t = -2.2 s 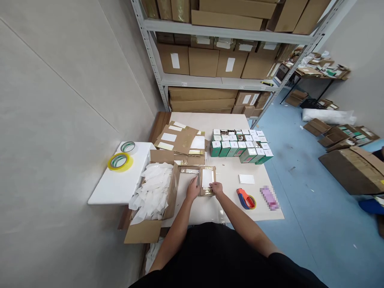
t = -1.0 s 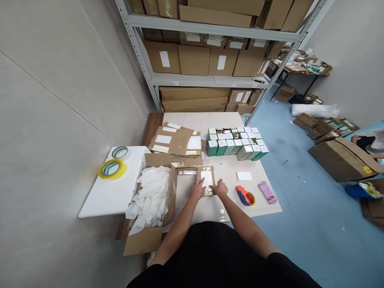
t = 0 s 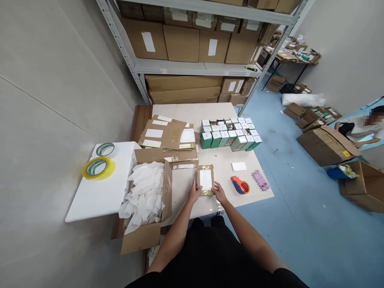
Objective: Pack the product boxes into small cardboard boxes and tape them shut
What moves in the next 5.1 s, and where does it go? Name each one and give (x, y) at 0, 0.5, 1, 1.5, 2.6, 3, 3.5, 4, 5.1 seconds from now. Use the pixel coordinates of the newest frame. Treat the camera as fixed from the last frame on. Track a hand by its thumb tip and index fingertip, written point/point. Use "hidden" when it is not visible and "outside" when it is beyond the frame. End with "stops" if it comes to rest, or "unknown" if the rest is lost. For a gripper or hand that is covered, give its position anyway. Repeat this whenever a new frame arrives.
small taped cardboard box with white label: (206, 180) (212, 179) (211, 179) (211, 179) (211, 178) (210, 174) (207, 178) (184, 188) outside
left hand: (202, 186)/(195, 178) (206, 187)/(202, 175) (207, 188)/(204, 176) (209, 184)/(204, 175) (212, 188)/(207, 181) (218, 179)/(210, 174) (223, 183)/(214, 179) (205, 223)/(194, 220) outside
right hand: (212, 187)/(214, 182) (217, 191)/(219, 185) (218, 191)/(220, 186) unknown

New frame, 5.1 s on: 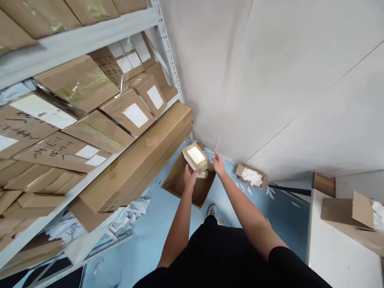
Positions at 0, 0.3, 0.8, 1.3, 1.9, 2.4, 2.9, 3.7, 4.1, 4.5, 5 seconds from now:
small taped cardboard box with white label: (196, 158) (190, 167) (190, 167) (190, 167) hidden hidden hidden hidden hidden hidden hidden
left hand: (197, 169)/(189, 163) (188, 170)/(183, 164) (234, 166)/(232, 158) (352, 228)/(348, 215) outside outside outside outside outside outside outside
right hand: (211, 158)/(212, 153) (213, 161)/(214, 155) (253, 172)/(255, 165) (364, 250)/(369, 244) outside outside outside outside outside outside outside

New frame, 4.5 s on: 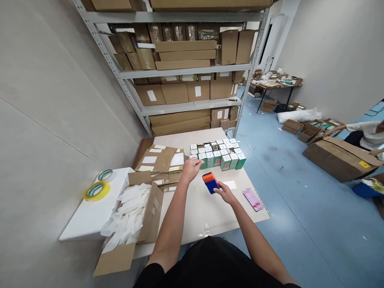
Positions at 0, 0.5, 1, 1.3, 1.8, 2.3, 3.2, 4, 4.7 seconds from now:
orange and blue tape dispenser: (211, 182) (209, 178) (166, 192) (125, 203) (105, 214) (96, 219) (94, 213) stops
left hand: (203, 161)/(205, 164) (186, 173)/(180, 161) (127, 210)/(122, 204) (71, 245)/(65, 240) (20, 286)/(15, 282) (65, 239)/(66, 231) (185, 177)/(186, 172) unknown
right hand: (214, 188)/(213, 185) (210, 184)/(210, 184) (167, 199)/(168, 195) (124, 213)/(125, 207) (104, 221)/(101, 219) (99, 219)/(95, 210) (203, 184)/(203, 181) (231, 164)/(232, 158) (222, 162)/(221, 162)

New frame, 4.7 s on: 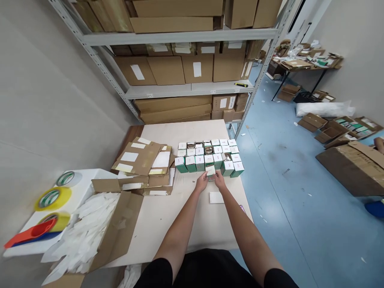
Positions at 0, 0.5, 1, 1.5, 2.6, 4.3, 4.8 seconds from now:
green and white product box: (211, 173) (183, 194) (167, 212) (167, 215) (167, 214) (166, 215) (162, 220)
left hand: (207, 178)/(208, 171) (179, 199)/(175, 190) (160, 222)/(158, 209) (160, 226)/(161, 211) (162, 223)/(165, 214) (164, 226)/(163, 207) unknown
right hand: (213, 173)/(212, 171) (184, 194)/(186, 193) (166, 215)/(171, 213) (165, 211)/(167, 213) (171, 218)/(171, 216) (161, 220)/(167, 208) (156, 217)/(163, 208)

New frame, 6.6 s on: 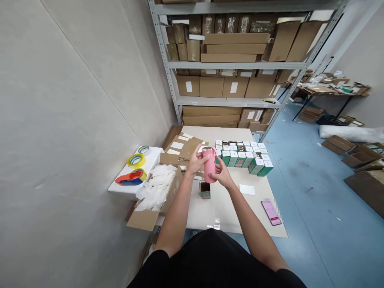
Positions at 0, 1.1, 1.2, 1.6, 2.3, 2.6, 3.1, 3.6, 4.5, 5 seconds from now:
pink tumbler: (209, 165) (212, 166) (212, 166) (211, 166) (210, 167) (209, 168) (210, 170) (205, 176) (207, 187) (206, 189)
left hand: (210, 156)/(201, 144) (215, 157)/(200, 142) (215, 157)/(201, 142) (214, 157)/(201, 143) (213, 159)/(204, 145) (212, 160)/(204, 147) (211, 166)/(206, 150) (205, 173)/(204, 164) (207, 189)/(205, 183) (200, 186)/(200, 185)
right hand: (208, 174)/(215, 156) (209, 175)/(218, 157) (208, 175)/(219, 157) (208, 176)/(219, 158) (208, 178)/(219, 160) (207, 179)/(219, 160) (207, 180)/(216, 161) (207, 188)/(213, 173) (212, 206)/(210, 190) (211, 206)/(210, 190)

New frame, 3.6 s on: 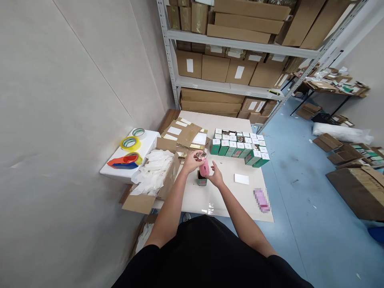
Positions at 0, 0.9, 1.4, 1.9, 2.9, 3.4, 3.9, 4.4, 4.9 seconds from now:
green and white product box: (202, 179) (203, 177) (202, 178) (203, 177) (203, 178) (202, 176) (192, 168) (184, 169) (184, 169)
pink tumbler: (203, 164) (204, 175) (203, 176) hidden hidden hidden hidden hidden hidden
left hand: (204, 162)/(203, 152) (204, 177)/(202, 171) (197, 174)/(196, 172) (202, 177)/(203, 171) (200, 181)/(202, 177) (200, 183)/(202, 175) (192, 174)/(193, 166) (169, 158)/(168, 151) (115, 177)/(112, 171)
right hand: (204, 176)/(211, 161) (207, 193)/(206, 178) (206, 193)/(207, 178) unknown

